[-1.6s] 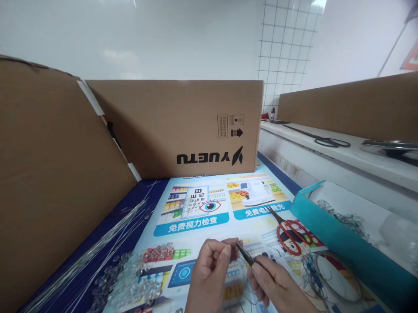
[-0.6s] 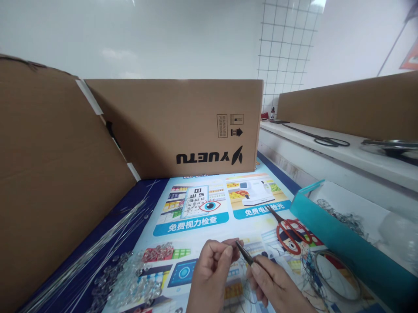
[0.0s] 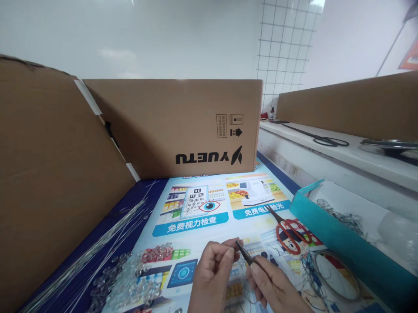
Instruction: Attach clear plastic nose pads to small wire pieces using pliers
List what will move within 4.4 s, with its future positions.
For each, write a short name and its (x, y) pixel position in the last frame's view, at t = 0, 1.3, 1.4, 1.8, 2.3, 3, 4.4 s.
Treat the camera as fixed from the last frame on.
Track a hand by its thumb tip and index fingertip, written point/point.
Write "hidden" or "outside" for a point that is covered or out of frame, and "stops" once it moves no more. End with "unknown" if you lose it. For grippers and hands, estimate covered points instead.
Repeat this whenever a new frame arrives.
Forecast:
right hand: (252, 264)/(251, 283) (250, 270)/(253, 284) stops

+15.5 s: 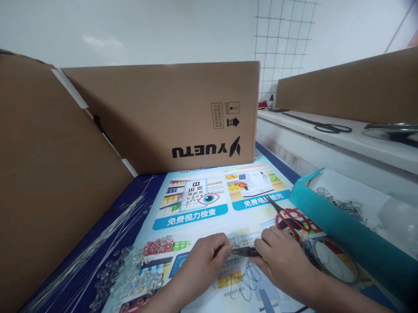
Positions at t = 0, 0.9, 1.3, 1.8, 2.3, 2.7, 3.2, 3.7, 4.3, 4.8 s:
needle-nose pliers: (250, 251) (249, 252) (249, 253) (249, 253) (250, 251) (251, 250) (253, 238) (258, 227) stops
left hand: (230, 245)/(225, 258) (228, 245)/(223, 260) (228, 246)/(222, 260) (229, 246)/(223, 261) (233, 242)/(229, 258) (236, 239)/(230, 257) (233, 238)/(232, 254) (230, 242)/(227, 256) (236, 239)/(230, 251) (237, 238)/(234, 246)
right hand: (254, 258)/(260, 254) (254, 256)/(261, 253) (254, 257)/(261, 253) (254, 258)/(261, 254) (254, 255)/(261, 252) (253, 253)/(260, 253) (257, 243)/(263, 243) (260, 234)/(260, 227) (248, 243)/(242, 232) (245, 233)/(242, 238)

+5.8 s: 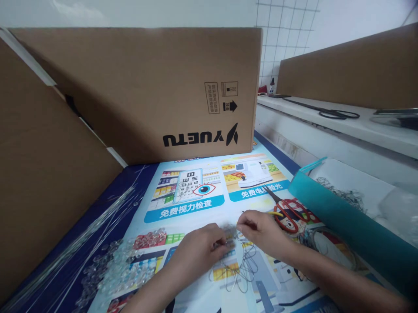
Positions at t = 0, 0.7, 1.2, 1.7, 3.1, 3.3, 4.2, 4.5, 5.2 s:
left hand: (227, 247)/(225, 250) (220, 240)/(221, 249) (221, 239)/(220, 248) (221, 237)/(222, 244) (225, 236)/(224, 244) (225, 235)/(224, 244) (225, 239)/(225, 244) (227, 246)/(229, 243) (223, 247)/(232, 244)
right hand: (242, 227)/(241, 232) (236, 230)/(233, 235) (235, 234)/(231, 238) (236, 234)/(232, 239) (241, 232)/(236, 238) (241, 230)/(237, 233) (241, 235)/(238, 242) stops

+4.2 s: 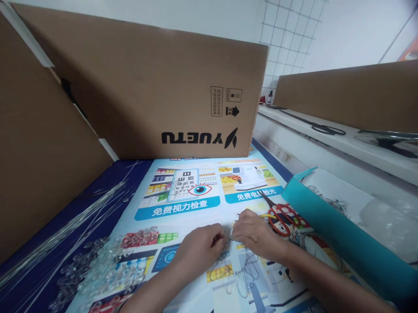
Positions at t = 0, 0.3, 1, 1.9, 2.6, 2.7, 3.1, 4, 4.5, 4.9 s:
right hand: (238, 235)/(235, 242) (237, 235)/(234, 241) (239, 234)/(235, 241) (238, 236)/(236, 243) (231, 235)/(228, 239) (231, 235)/(228, 238) (236, 238)/(233, 242) (236, 238)/(234, 241) (236, 239)/(233, 241) (243, 230)/(243, 231)

